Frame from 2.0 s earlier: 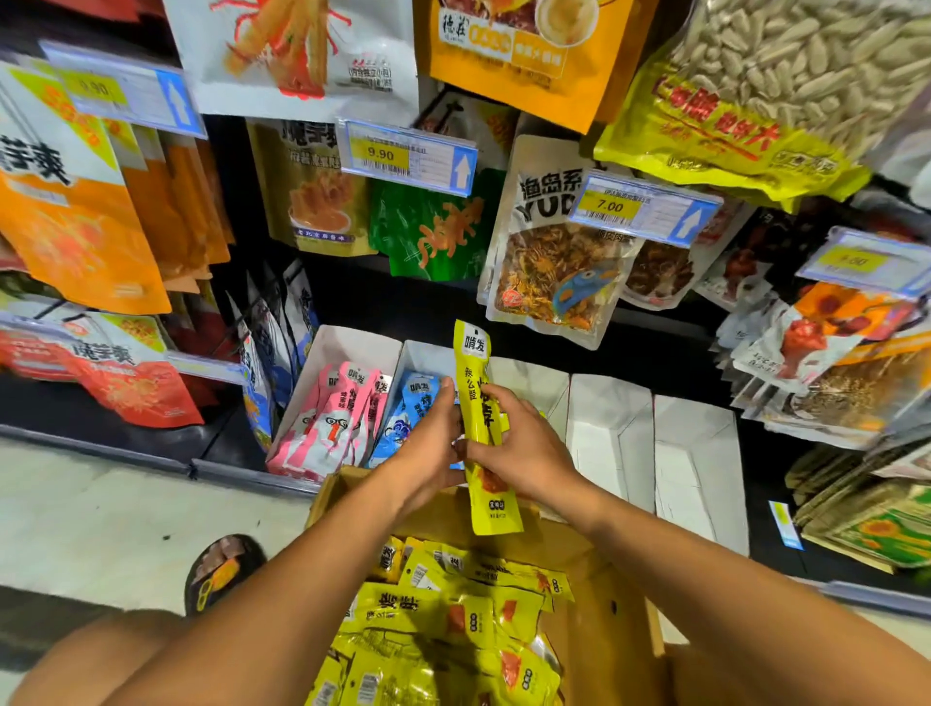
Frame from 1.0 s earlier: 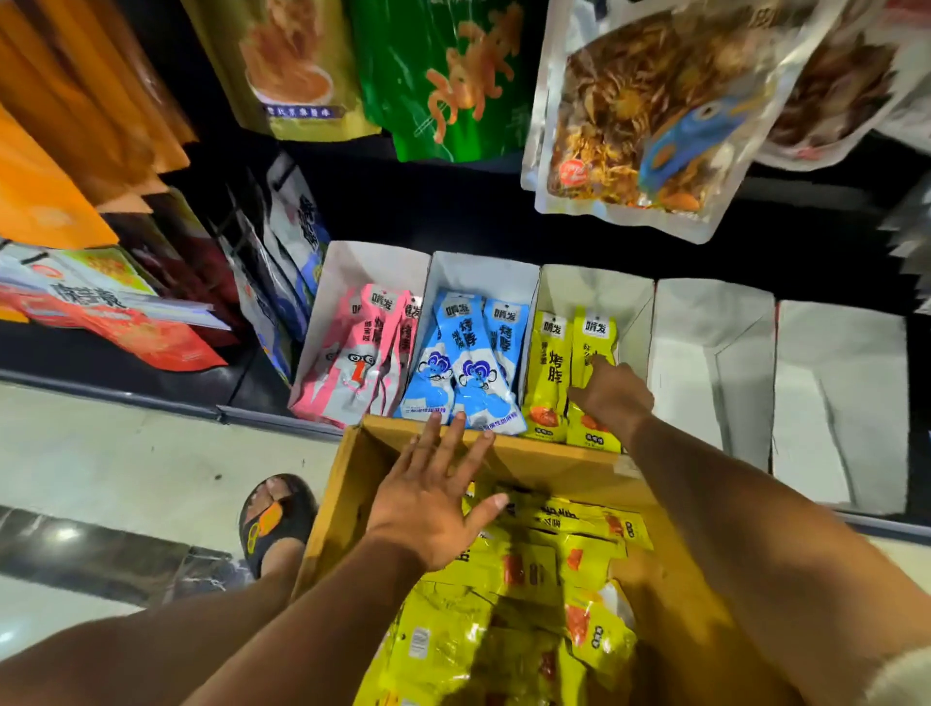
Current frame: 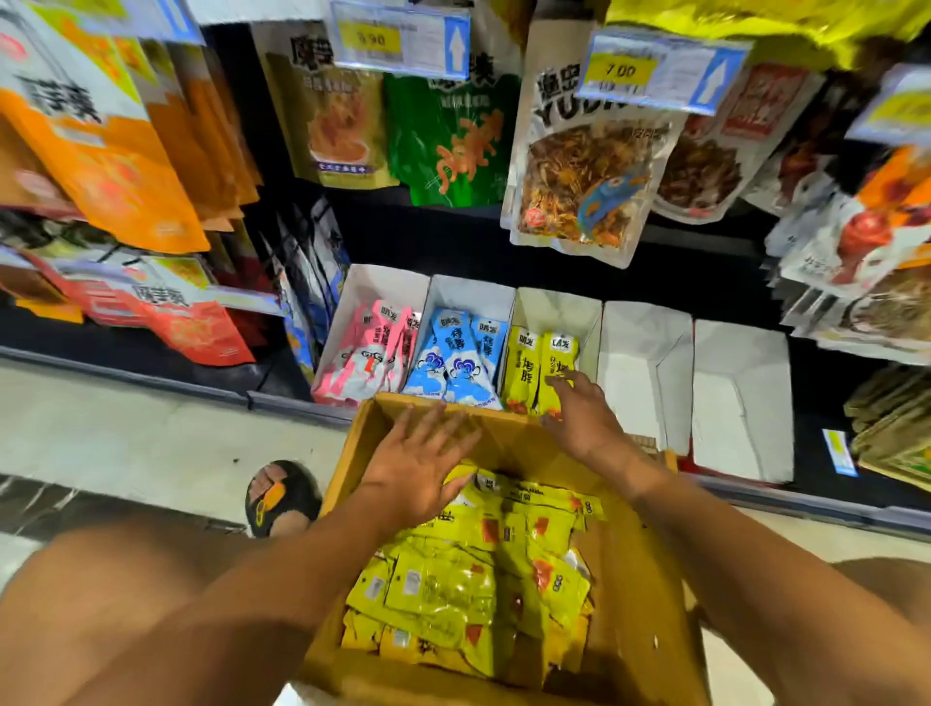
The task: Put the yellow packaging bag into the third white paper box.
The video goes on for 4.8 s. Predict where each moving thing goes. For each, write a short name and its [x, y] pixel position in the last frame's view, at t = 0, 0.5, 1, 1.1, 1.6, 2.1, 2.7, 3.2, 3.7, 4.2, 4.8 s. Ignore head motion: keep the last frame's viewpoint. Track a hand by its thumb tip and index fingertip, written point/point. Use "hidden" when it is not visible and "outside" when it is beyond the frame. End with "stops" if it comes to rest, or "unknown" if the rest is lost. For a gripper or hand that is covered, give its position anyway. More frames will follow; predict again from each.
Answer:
yellow snack packet: hidden [446, 594] [446, 594] [446, 594] [441, 591] [430, 555] [314, 506] [310, 524] [310, 523] [308, 531] [385, 418]
yellow snack packet: hidden [448, 528] [448, 528] [448, 528] [448, 528] [448, 528] [448, 528] [437, 520] [436, 529] [461, 532] [554, 421]
left hand: [466, 475]/[474, 427] [430, 628]/[420, 569] [411, 629]/[412, 573] [414, 628]/[412, 572] [413, 624]/[404, 566] [423, 561]/[428, 565] [338, 517]/[338, 511] [315, 519]/[322, 505] [309, 518]/[314, 503] [314, 515]/[321, 499] [385, 393]/[399, 377]
right hand: [543, 418]/[551, 380] [529, 583]/[529, 531] [494, 632]/[481, 574] [488, 636]/[478, 572] [470, 635]/[482, 574] [447, 616]/[471, 548] [457, 560]/[459, 532] [452, 538]/[454, 504] [440, 552]/[455, 517] [447, 560]/[472, 511] [509, 437]/[550, 380]

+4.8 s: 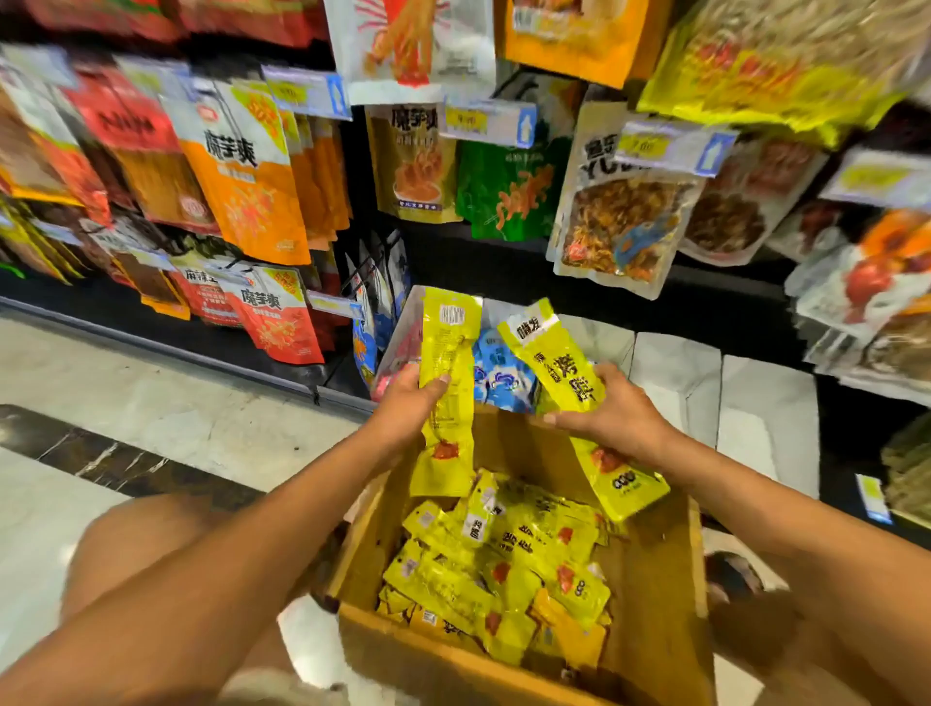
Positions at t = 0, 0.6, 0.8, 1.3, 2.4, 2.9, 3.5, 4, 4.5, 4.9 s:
yellow snack packet: [447, 393] [501, 384] [499, 396] [491, 378] [515, 370] [507, 360] [500, 362] [498, 366] [509, 366] [546, 368]
yellow snack packet: [582, 410] [596, 381] [593, 385] [591, 387] [605, 397] [584, 366] [560, 390] [558, 393] [559, 384] [559, 384]
left hand: [446, 378]/[457, 367] [492, 344]/[519, 362] [481, 354]/[521, 373] [501, 339]/[535, 373] [519, 367]/[522, 350] [517, 369]/[514, 348] [502, 371]/[507, 350] [491, 375]/[503, 350] [497, 357]/[508, 348] [524, 360]/[539, 360]
right hand: [544, 418]/[581, 379] [589, 374]/[599, 350] [589, 383]/[592, 361] [582, 374]/[593, 354] [621, 388]/[612, 386] [597, 364]/[605, 361] [568, 390]/[574, 391] [563, 393]/[577, 393] [562, 375]/[574, 355] [525, 385]/[547, 344]

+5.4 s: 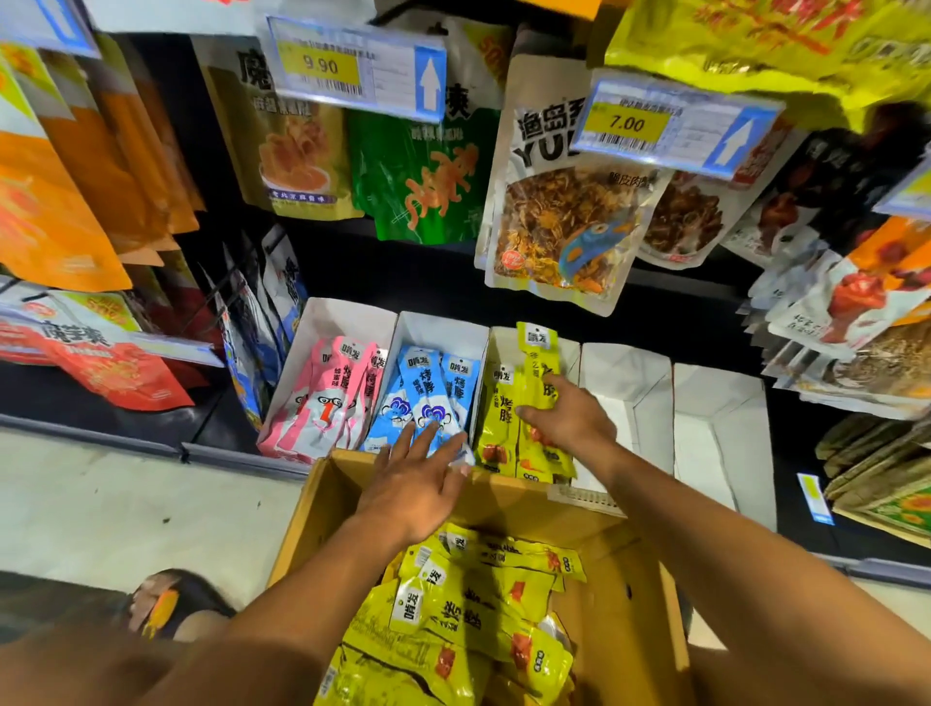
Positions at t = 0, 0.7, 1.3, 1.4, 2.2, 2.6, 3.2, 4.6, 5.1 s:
yellow snack packet: [540, 403] [531, 426] stops
yellow snack packet: hidden hidden hidden hidden [421, 667] [439, 641] [461, 618] [319, 673] [319, 667]
yellow snack packet: hidden hidden hidden hidden hidden hidden outside outside [389, 673]
left hand: [464, 465]/[462, 428] [455, 513]/[446, 455] [450, 513]/[446, 458] [445, 518]/[444, 459] outside/[333, 689] outside/[333, 672] outside/[329, 684] [324, 661]/[332, 655] [318, 658]/[333, 647]
right hand: [512, 403]/[544, 376] [505, 435]/[537, 416] [510, 436]/[535, 405] [514, 447]/[536, 399] [462, 696]/[471, 615] [453, 667]/[446, 625] [481, 666]/[481, 671] [465, 643]/[446, 649] [426, 669]/[432, 627]

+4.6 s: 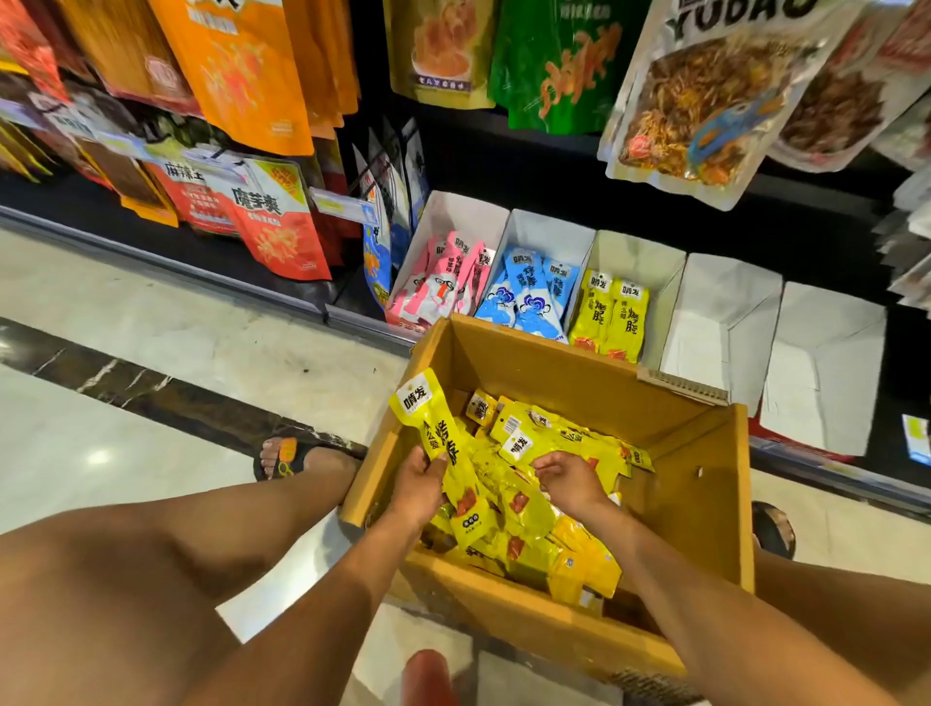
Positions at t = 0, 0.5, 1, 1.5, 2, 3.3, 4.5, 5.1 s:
yellow snack packet: [444, 459] [440, 462] [440, 453] [540, 345] [561, 261] [538, 272] [522, 268] [543, 277]
yellow snack packet: [509, 488] [497, 469] [519, 434] [607, 297] [631, 283] [638, 283] [595, 313] [599, 304]
left hand: [445, 455]/[452, 452] [437, 458]/[449, 453] [440, 440]/[451, 435] [542, 321]/[548, 319] [578, 260]/[579, 259] [548, 258]/[550, 251] [532, 256]/[536, 247] [556, 259]/[553, 254]
right hand: [548, 479]/[533, 478] [511, 498]/[516, 473] [542, 467]/[536, 470] [605, 344]/[594, 325] [593, 297]/[582, 277] [623, 295]/[652, 298] [577, 324]/[606, 308] [582, 263]/[589, 237]

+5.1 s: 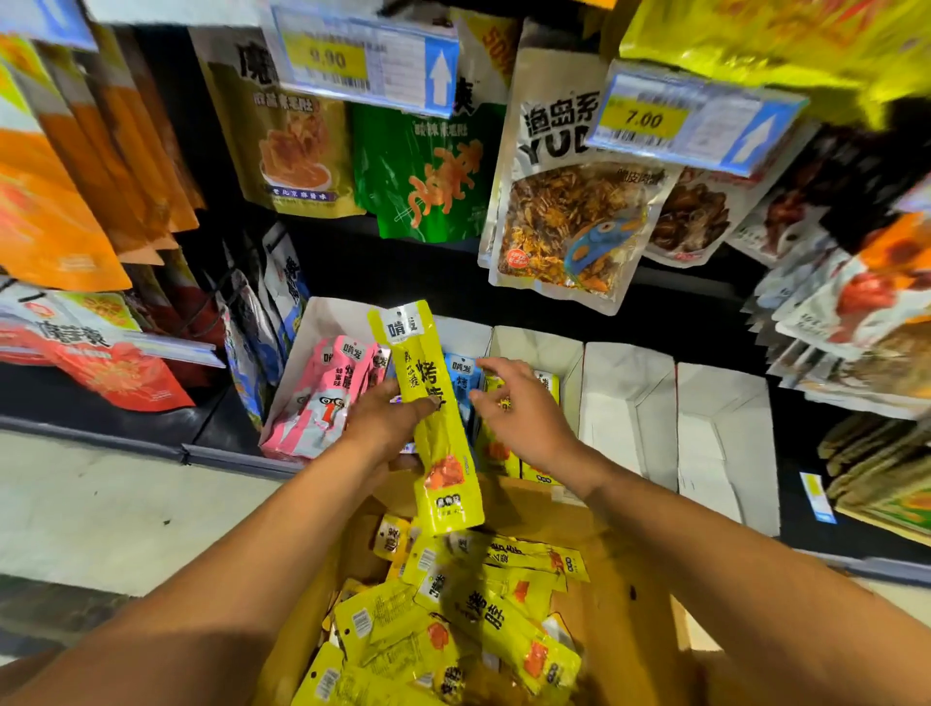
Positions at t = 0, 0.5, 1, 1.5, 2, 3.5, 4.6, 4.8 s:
yellow snack packet: [428, 418] [469, 419] [550, 417] [540, 423] stops
yellow snack packet: hidden hidden hidden hidden hidden outside [432, 672] [382, 662]
left hand: [440, 394]/[437, 387] [462, 396]/[461, 390] [462, 488]/[457, 440] [464, 513]/[455, 452] [457, 506]/[453, 453] outside/[318, 666] outside/[319, 658] [335, 689]/[346, 650]
right hand: [472, 393]/[476, 359] [464, 443]/[478, 384] [539, 412]/[555, 406] [521, 429]/[545, 414] [527, 439]/[549, 418] outside/[409, 684] outside/[451, 662] outside/[405, 688]

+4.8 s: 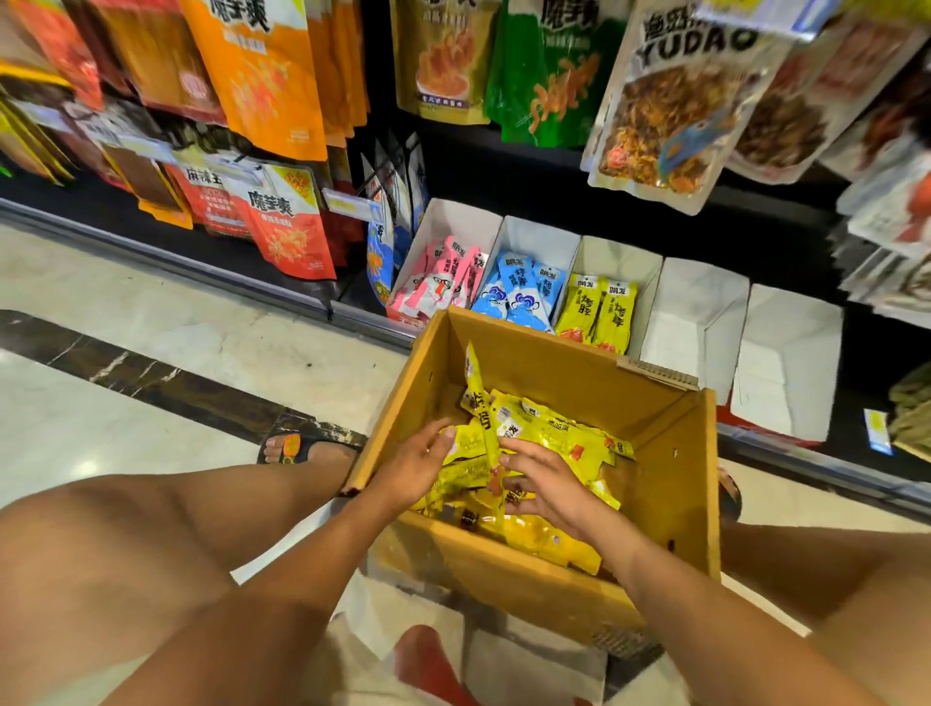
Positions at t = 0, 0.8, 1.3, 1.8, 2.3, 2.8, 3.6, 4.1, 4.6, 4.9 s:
yellow snack packet: [482, 422] [425, 424] [448, 430] [450, 434] [482, 418] [544, 317] [553, 269] [537, 272] [531, 269] [528, 267]
yellow snack packet: [553, 454] [553, 454] [548, 458] [546, 464] [561, 433] [611, 324] [625, 300] [602, 292] [582, 308] [580, 309]
left hand: [452, 426]/[455, 420] [423, 425]/[427, 408] [446, 434]/[450, 413] [449, 435]/[453, 415] [481, 419]/[486, 399] [552, 311]/[550, 287] [554, 262]/[562, 241] [541, 262]/[546, 249] [530, 266]/[536, 249] [530, 262]/[534, 247]
right hand: [500, 459]/[495, 442] [535, 489]/[530, 483] [560, 482]/[572, 458] [565, 471]/[565, 471] [572, 436]/[574, 448] [624, 329]/[636, 346] [643, 302]/[640, 301] [620, 298]/[624, 291] [593, 316]/[597, 309] [590, 311]/[602, 309]

